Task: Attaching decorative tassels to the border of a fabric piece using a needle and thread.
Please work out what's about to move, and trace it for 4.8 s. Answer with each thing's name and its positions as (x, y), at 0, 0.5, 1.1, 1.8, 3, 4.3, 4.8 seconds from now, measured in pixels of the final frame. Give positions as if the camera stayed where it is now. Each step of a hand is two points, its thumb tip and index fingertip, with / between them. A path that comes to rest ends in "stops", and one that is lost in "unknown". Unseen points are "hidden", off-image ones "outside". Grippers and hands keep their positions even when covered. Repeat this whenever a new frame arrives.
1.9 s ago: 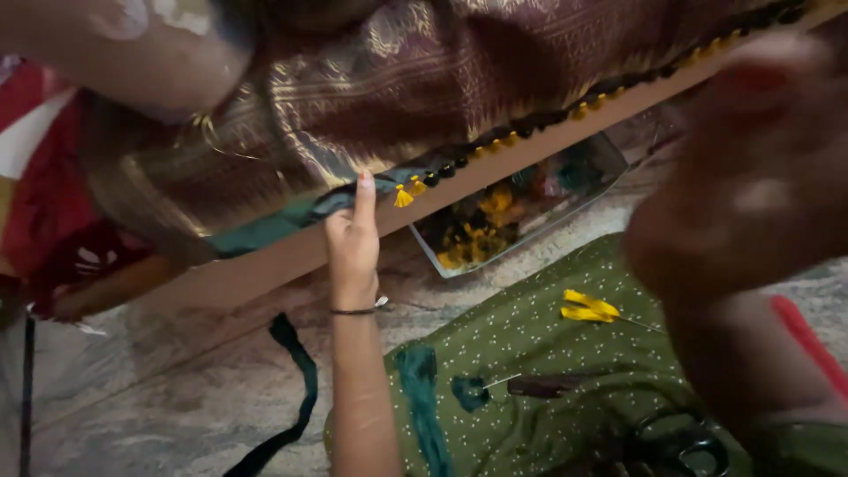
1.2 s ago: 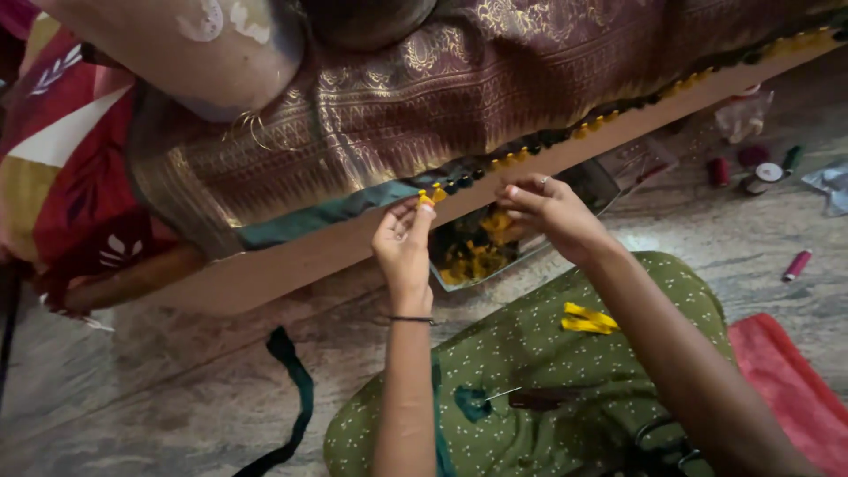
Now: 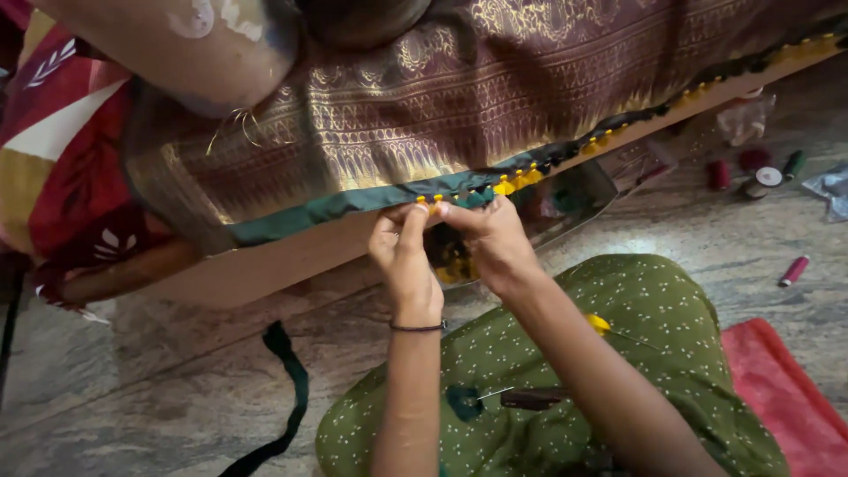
yellow thread bundle with needle: (598, 323) (598, 323) (598, 323) (604, 319) (450, 260) (420, 260) (425, 264)
left hand: (420, 208)/(420, 206) (400, 199)/(413, 192) (457, 202)/(458, 207) (437, 199)/(444, 192) (392, 200)/(411, 201) (386, 206)/(389, 206) (385, 207)/(389, 205)
right hand: (446, 207)/(447, 198) (606, 132)/(597, 137) (650, 112)/(644, 114) (657, 351)/(664, 351) (446, 218)/(443, 215) (410, 228)/(404, 221) (413, 229)/(407, 222)

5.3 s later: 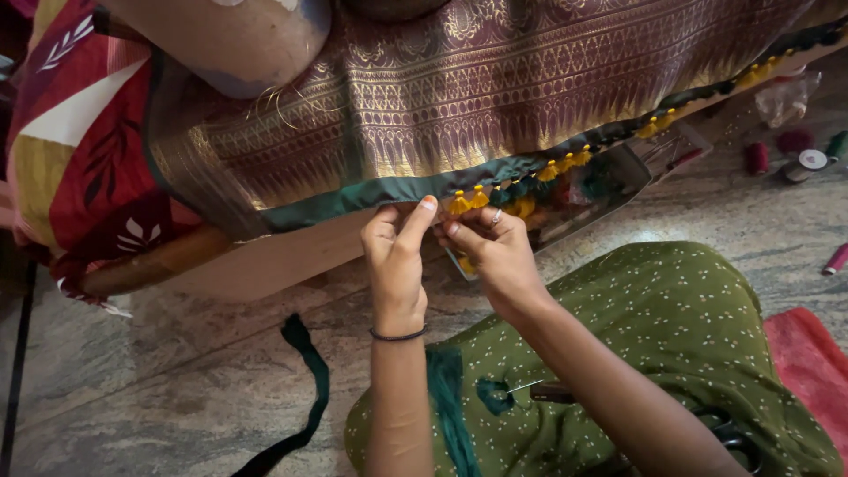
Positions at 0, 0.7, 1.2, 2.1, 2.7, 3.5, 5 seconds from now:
yellow thread bundle with needle: (465, 264) (445, 233) (446, 217) (442, 221) (439, 205) (436, 213) (436, 228)
left hand: (427, 203)/(432, 206) (425, 201)/(428, 200) (426, 201)/(415, 199) (432, 197)/(447, 192) (428, 201)/(442, 197) (429, 203)/(407, 183) (426, 203)/(416, 215)
right hand: (450, 224)/(442, 214) (459, 216)/(461, 203) (447, 189)/(447, 177) (432, 164)/(426, 163) (427, 145)/(423, 156) (468, 222)/(466, 232) (477, 310)/(455, 304)

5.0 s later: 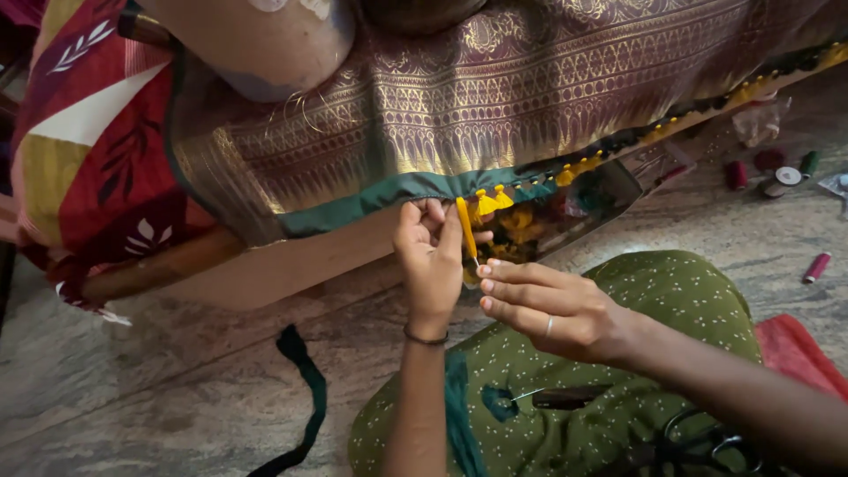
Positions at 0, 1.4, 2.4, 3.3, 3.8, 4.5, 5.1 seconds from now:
yellow thread bundle with needle: (466, 228) (468, 217) (461, 218) (456, 217) (473, 202) (451, 202) (454, 214)
dark brown comb: (567, 397) (567, 397) (564, 366) (535, 241) (560, 220) (554, 425) (554, 425)
left hand: (454, 205)/(444, 216) (457, 206)/(469, 215) (449, 195)/(460, 196) (445, 193)/(452, 194) (460, 197)/(466, 198) (451, 212)/(463, 210) (433, 227)/(436, 223)
right hand: (508, 305)/(490, 297) (468, 226)/(452, 227) (569, 360)/(572, 353) (518, 228)/(497, 209) (504, 197)/(508, 211) (531, 331)/(518, 332) (454, 227)/(442, 236)

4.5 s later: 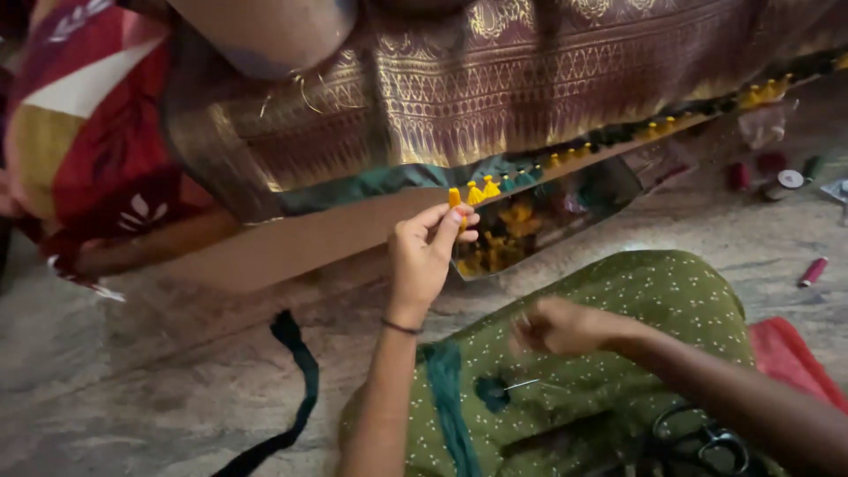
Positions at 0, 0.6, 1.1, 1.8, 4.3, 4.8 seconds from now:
left hand: (456, 211)/(468, 210) (437, 226)/(440, 222) (459, 213)/(471, 215) (453, 210)/(456, 206) (452, 195)/(454, 196) (455, 196)/(456, 197)
right hand: (533, 336)/(519, 336) (458, 227)/(445, 235) (463, 232)/(447, 218) (434, 137)/(432, 117) unknown

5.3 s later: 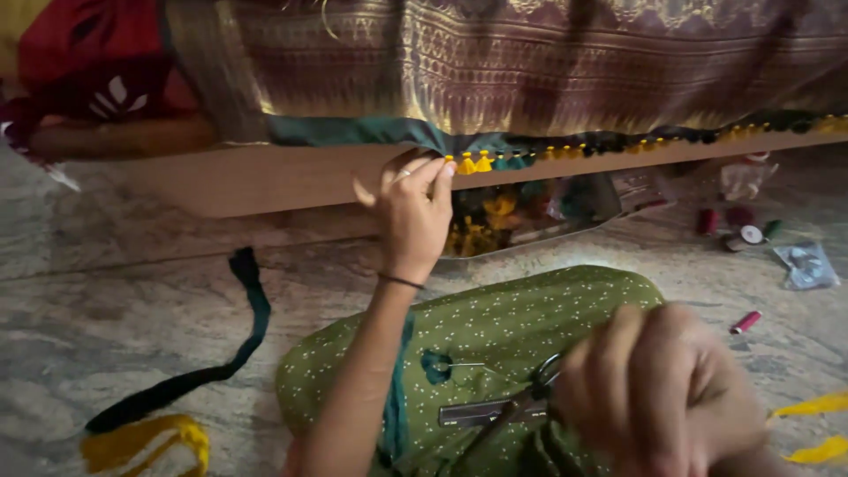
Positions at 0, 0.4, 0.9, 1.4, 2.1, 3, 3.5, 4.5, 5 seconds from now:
yellow thread bundle with needle: (449, 162) (446, 161) (451, 162) (467, 165) (449, 177) (438, 181) (437, 178) (433, 169) (437, 167)
thin gold thread piece: hidden hidden (673, 339) (569, 260) (460, 179) (445, 176) (457, 181) (449, 182) (412, 163)
left hand: (452, 166)/(451, 168) (450, 164)/(450, 168) (455, 165)/(457, 166) (468, 169)/(466, 170) (452, 181)/(464, 184) (440, 193)/(441, 188) (439, 190)/(448, 187) (433, 178)/(440, 178) (430, 179)/(424, 173)
right hand: (679, 456)/(670, 470) (723, 355)/(715, 353) (699, 271)/(682, 276) (825, 375)/(793, 377) (470, 175)/(468, 167) (457, 176)/(446, 169) (474, 196)/(468, 181) (465, 201)/(462, 185) (403, 168)/(415, 151)

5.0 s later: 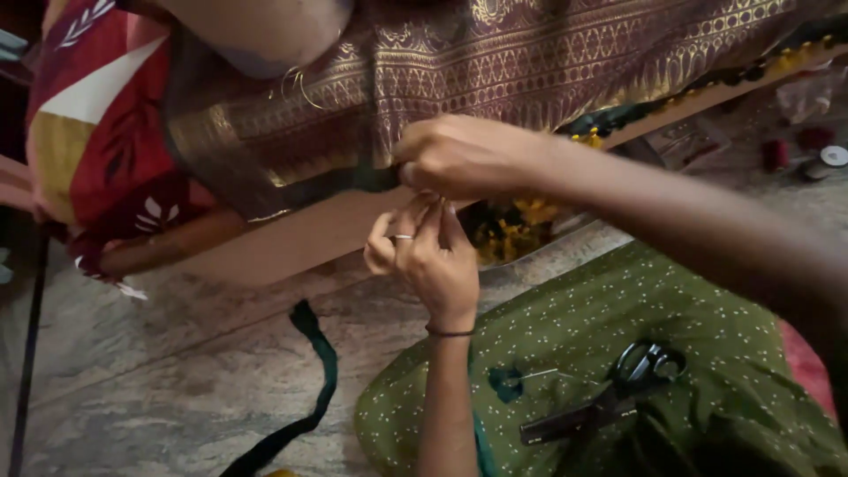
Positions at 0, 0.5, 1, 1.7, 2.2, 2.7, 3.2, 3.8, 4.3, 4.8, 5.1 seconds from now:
yellow thread bundle with needle: (452, 190) (455, 188) (447, 181) (461, 185) (453, 181) (456, 177) (464, 177) (461, 179) (464, 177) (465, 181) hidden
thin gold thread piece: (427, 193) (468, 196) (460, 190) (464, 175) (455, 186) (458, 184) (467, 183) (460, 187) (462, 186) (479, 192) (434, 204)
left hand: (447, 205)/(441, 200) (461, 196)/(460, 191) (446, 188)/(454, 192) (466, 198)/(452, 197) (441, 181)/(438, 179) (454, 189)/(447, 185) (460, 181)/(456, 179) (445, 185)/(452, 187) (443, 174)/(441, 184) (472, 190)/(469, 182) (451, 182)/(448, 180)
right hand: (419, 200)/(427, 180) (486, 199)/(478, 187) (487, 193)/(474, 184) (471, 173)/(468, 178) (473, 183)/(468, 187) (478, 180)/(473, 165) (470, 190)/(462, 159) (474, 187)/(482, 171) (489, 182)/(493, 182) (491, 174)/(491, 172) (469, 179)/(470, 157)

